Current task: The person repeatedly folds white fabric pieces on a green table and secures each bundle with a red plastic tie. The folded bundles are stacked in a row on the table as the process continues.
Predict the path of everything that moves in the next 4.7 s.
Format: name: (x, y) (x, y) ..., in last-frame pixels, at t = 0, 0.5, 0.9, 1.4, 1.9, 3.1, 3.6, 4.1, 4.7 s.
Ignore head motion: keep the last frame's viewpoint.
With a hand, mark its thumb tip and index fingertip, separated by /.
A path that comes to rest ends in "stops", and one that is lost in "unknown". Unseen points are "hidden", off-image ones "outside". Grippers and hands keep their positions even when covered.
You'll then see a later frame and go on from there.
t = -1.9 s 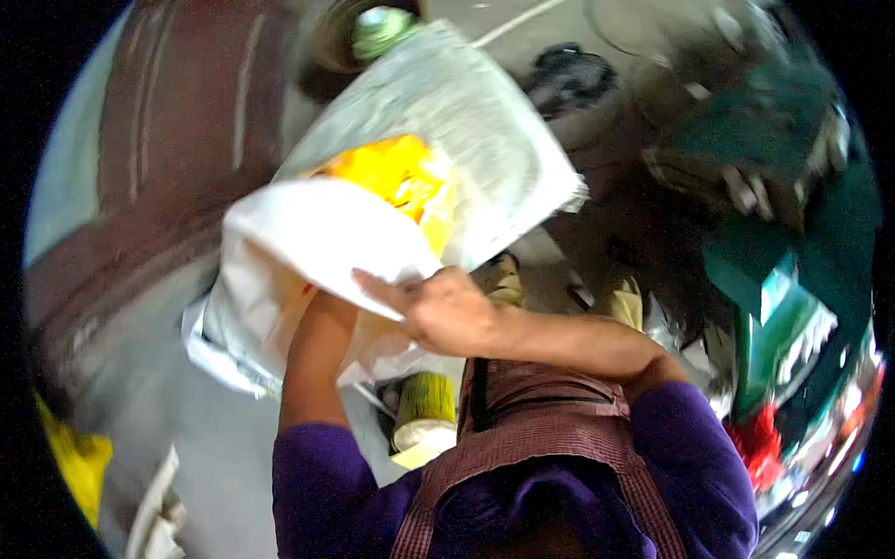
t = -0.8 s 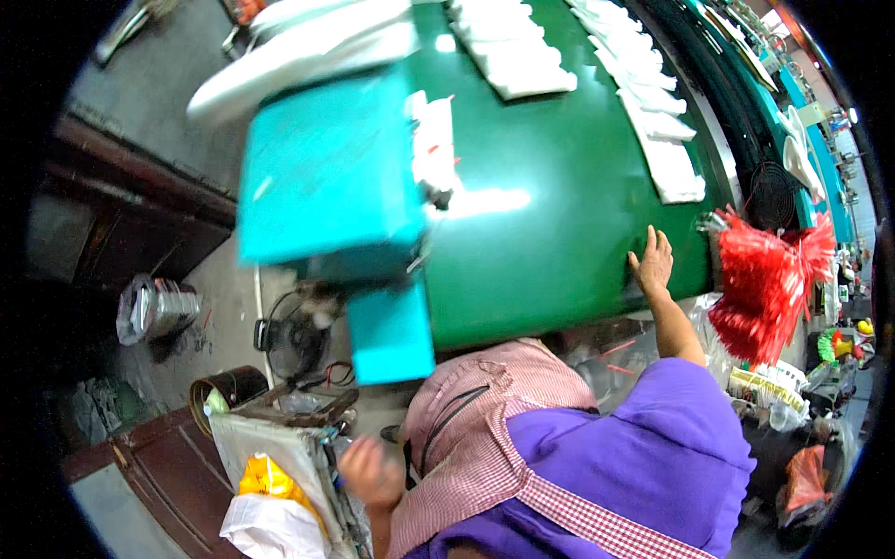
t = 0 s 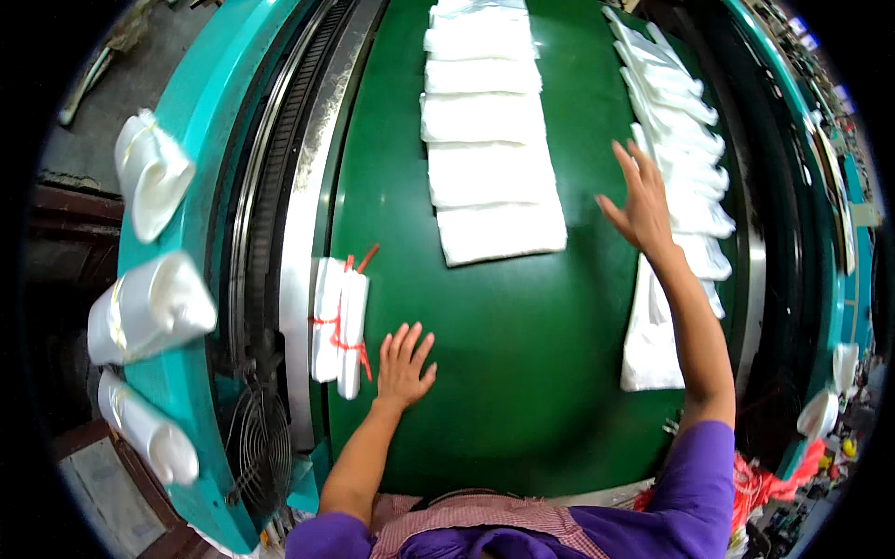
white plastic bag pack: hidden (479, 41) (550, 182) (544, 397) (538, 286) (496, 408) (484, 426) (500, 425) (490, 409)
white plastic bag pack: (482, 77) (482, 77) (504, 234) (514, 338) (555, 273) stops
white plastic bag pack: (482, 119) (482, 119) (475, 267) (499, 301) hidden hidden hidden hidden hidden
white plastic bag pack: (489, 173) (489, 173) (442, 306) (487, 250) hidden hidden hidden hidden hidden
pile of white plastic bags: (501, 232) (501, 232) (425, 346) (484, 201) (573, 118) stops
white roll with red tie: (352, 333) (352, 333) (352, 333) (352, 333) (366, 324) (361, 280) stops
white roll with red tie: (327, 319) (327, 319) (327, 319) (327, 319) (333, 309) (327, 265) stops
left hand: (432, 366)/(430, 335) (430, 389)/(430, 362) (439, 391)/(422, 365) (452, 282)/(441, 250) (377, 362)/(345, 324) (444, 489)/(463, 465) (422, 479)/(445, 473) (462, 437)/(462, 427) (464, 428)/(463, 422)
right hand: (602, 198)/(616, 149) (490, 46)/(488, 39) (548, 177)/(549, 172) (524, 367)/(537, 348) (565, 222)/(570, 211) (482, 471)/(483, 448) (499, 486)/(505, 460) (507, 475)/(505, 468) (483, 446)/(495, 413)

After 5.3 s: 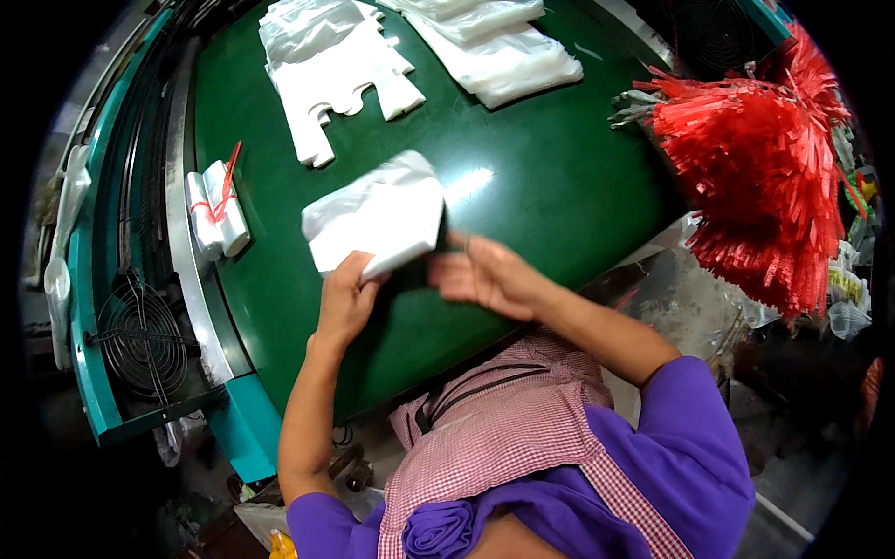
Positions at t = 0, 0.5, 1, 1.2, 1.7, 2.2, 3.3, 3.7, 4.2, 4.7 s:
white plastic bag pack: (375, 217) (406, 279) (421, 294) (422, 279) (451, 335) (409, 332) (421, 320) (435, 300) (425, 292) (349, 213)
red plastic tie: hidden hidden hidden hidden hidden (633, 280) (411, 261) (381, 269) (420, 320) (361, 212)
left hand: (378, 290)/(382, 267) (399, 297)/(410, 277) (394, 339)/(394, 314) (379, 290)/(373, 274) (436, 349)/(434, 326) (406, 344)/(404, 325) (424, 302)/(427, 285) (392, 295)/(396, 288) (417, 325)/(410, 324) (278, 264)/(275, 257)
right hand: (457, 250)/(435, 235) (462, 278)/(429, 274) (459, 318)/(462, 292) (433, 259)/(433, 246) (662, 139)/(649, 135) (622, 229)/(609, 228) (440, 319)/(443, 325) (424, 322)/(423, 311) (407, 307)/(400, 298) (362, 238)/(350, 207)

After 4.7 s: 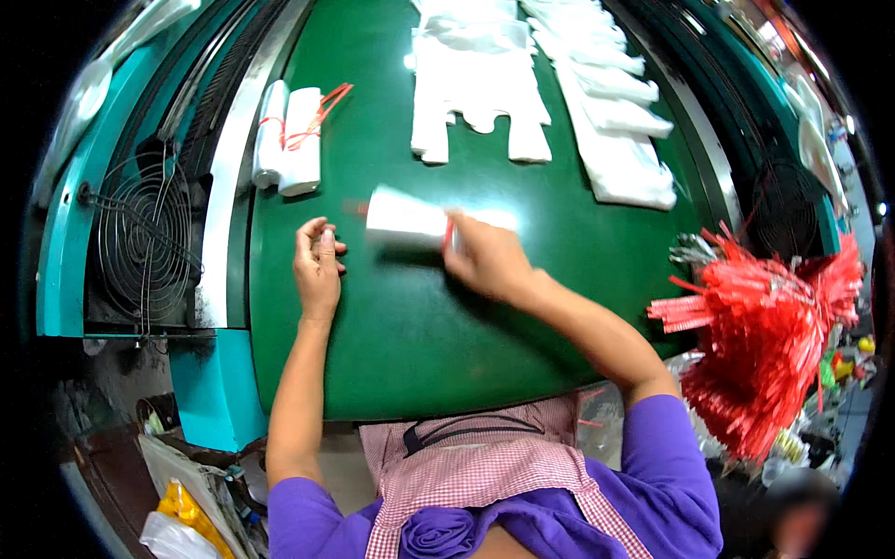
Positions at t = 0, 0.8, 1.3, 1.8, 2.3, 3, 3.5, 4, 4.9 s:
white plastic bag pack: (441, 228) (341, 132) stops
white plastic bag pack: (478, 87) (480, 261) (480, 264) (481, 284) (483, 265) (488, 339) (487, 329) (491, 330) (443, 322)
red plastic tie: (447, 231) (340, 113) stops
left hand: (333, 234)/(330, 225) (427, 378)/(441, 330) (421, 372)/(431, 358) (466, 359)/(480, 340) (476, 300)/(478, 277) (448, 372)/(460, 361) (458, 350)/(477, 331) (479, 334)/(481, 302) (438, 325)/(439, 300)
right hand: (440, 257)/(442, 221) (515, 367)/(511, 306) (554, 374)/(536, 354) (490, 339)/(490, 327) (490, 334)/(493, 290) (528, 349)/(513, 323) (539, 362)/(523, 329) (540, 287)/(536, 278) (505, 425)/(524, 415)

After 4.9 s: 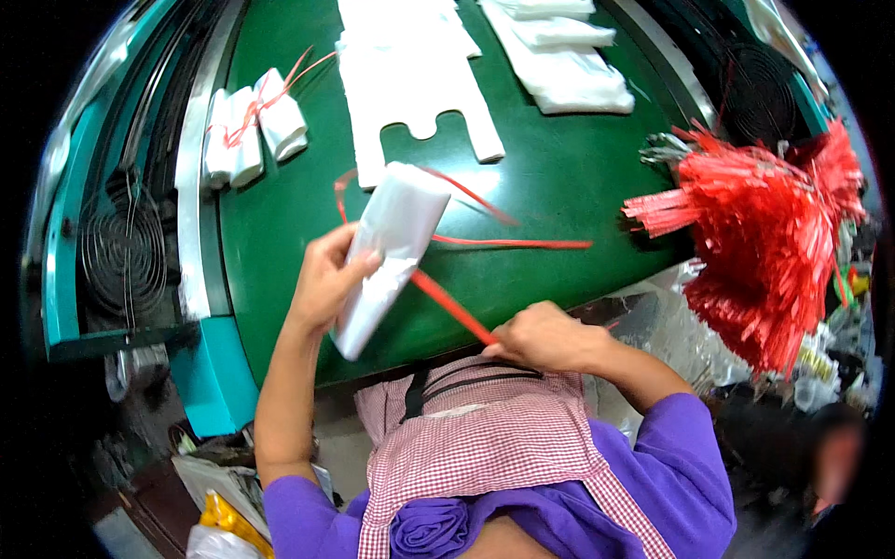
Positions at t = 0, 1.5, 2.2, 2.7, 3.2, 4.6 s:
white plastic bag pack: (389, 259) (435, 308) (442, 310) (428, 311) (422, 260) (439, 285)
red plastic tie: (427, 284) (399, 260) (401, 256) (392, 260) (376, 232) (385, 268)
red plastic tie: (503, 243) (515, 351) (522, 349) (510, 346) (662, 101) (662, 101)
left hand: (385, 263)/(387, 240) (421, 321)/(438, 291) (427, 324)/(449, 294) (417, 320)/(436, 289) (421, 259)/(425, 236) (399, 279)/(403, 269)
right hand: (486, 360)/(508, 348) (480, 291)/(458, 279) (473, 293)/(437, 263) (479, 290)/(458, 273) (490, 237)/(491, 229) (422, 299)/(431, 290)

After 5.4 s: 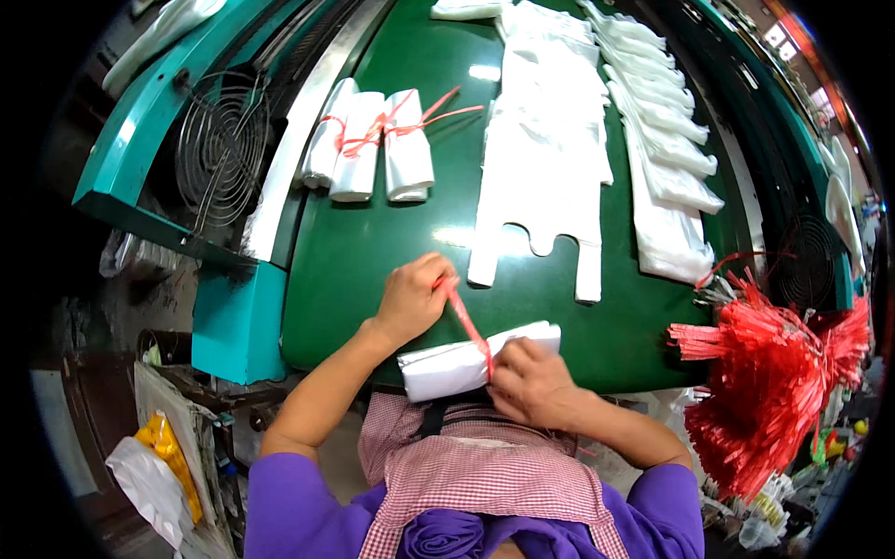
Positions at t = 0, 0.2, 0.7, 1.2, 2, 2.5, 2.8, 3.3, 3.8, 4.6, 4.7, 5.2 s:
white plastic bag pack: (478, 362) (485, 319) (412, 121) stops
white plastic bag pack: (543, 189) (543, 189) (543, 189) (541, 196) (518, 270) (521, 272) (510, 261) (519, 252) (504, 322) (508, 321) (521, 331) (477, 349)
red plastic tie: (475, 335) (472, 295) (416, 117) stops
red plastic tie: (734, 257) (734, 257) (734, 257) (734, 257) (734, 257) (734, 257) (734, 257) (734, 257) (734, 257) (734, 257) (734, 257) (706, 258)
white roll with red tie: (358, 145) (358, 145) (354, 127) (353, 125) (347, 129) stops
left hand: (451, 279)/(442, 282) (415, 209)/(408, 199) (368, 170)/(375, 143) (382, 166)/(380, 146) (428, 348)/(455, 333) (480, 350)/(501, 336) (498, 307)/(498, 301) (494, 291)/(500, 283) (463, 328)/(477, 323) (470, 292)/(473, 281) (496, 317)/(506, 297) (475, 353)/(475, 335)
right hand: (495, 396)/(498, 376) (506, 332)/(480, 283) (397, 157)/(424, 110) (507, 209)/(514, 195) (559, 383)/(554, 358) (511, 334)/(516, 324) (528, 307)/(534, 266) (534, 364)/(538, 324) (533, 346)/(512, 331) (527, 315)/(532, 303) (546, 294)/(540, 281) (625, 253)/(618, 248)

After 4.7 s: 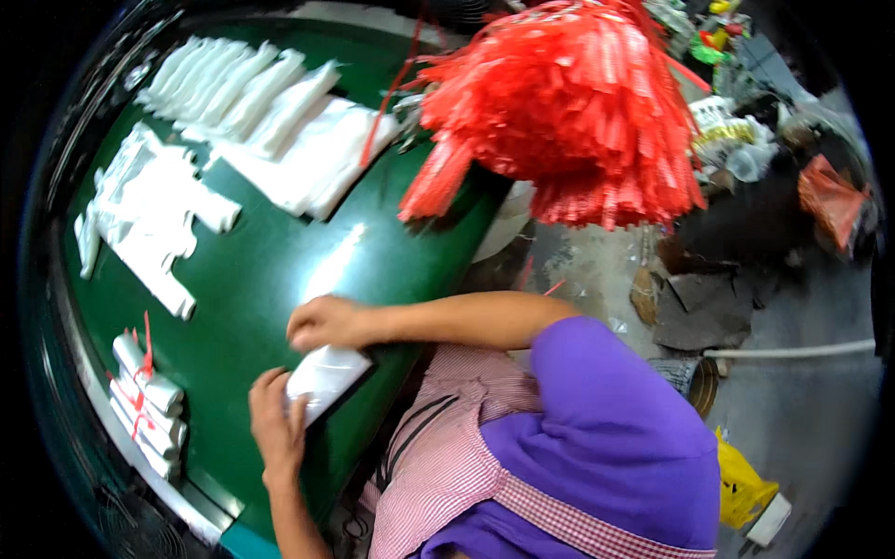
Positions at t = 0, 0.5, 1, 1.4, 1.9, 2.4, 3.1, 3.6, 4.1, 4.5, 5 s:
white plastic bag pack: (322, 382) (315, 437) (301, 417) (310, 402) (303, 397) (191, 334) (153, 350) stops
white plastic bag pack: (161, 224) (161, 224) (161, 224) (161, 224) (161, 224) (161, 224) (214, 328) (263, 378) (248, 376) (241, 381) (239, 368)
red plastic tie: (396, 84) (328, 138) (225, 370) (256, 391) (314, 416) (192, 330) (142, 336) stops
left hand: (301, 398)/(287, 381) (312, 447)/(308, 427) (295, 418)/(289, 396) (277, 406)/(277, 401) (315, 424)/(305, 430) (197, 419)/(177, 414) (239, 401)/(214, 386) (346, 470)/(338, 453) (295, 413)/(281, 397) (299, 399)/(296, 393) (281, 393)/(273, 387)
right hand: (294, 345)/(290, 334) (277, 249)/(278, 247) (327, 451)/(327, 451) (319, 423)/(318, 411) (305, 413)/(296, 410) (205, 347)/(185, 310) (294, 353)/(276, 332) (412, 348)/(372, 353) (315, 396)/(315, 385) (298, 389)/(262, 363) (343, 421)/(316, 391)

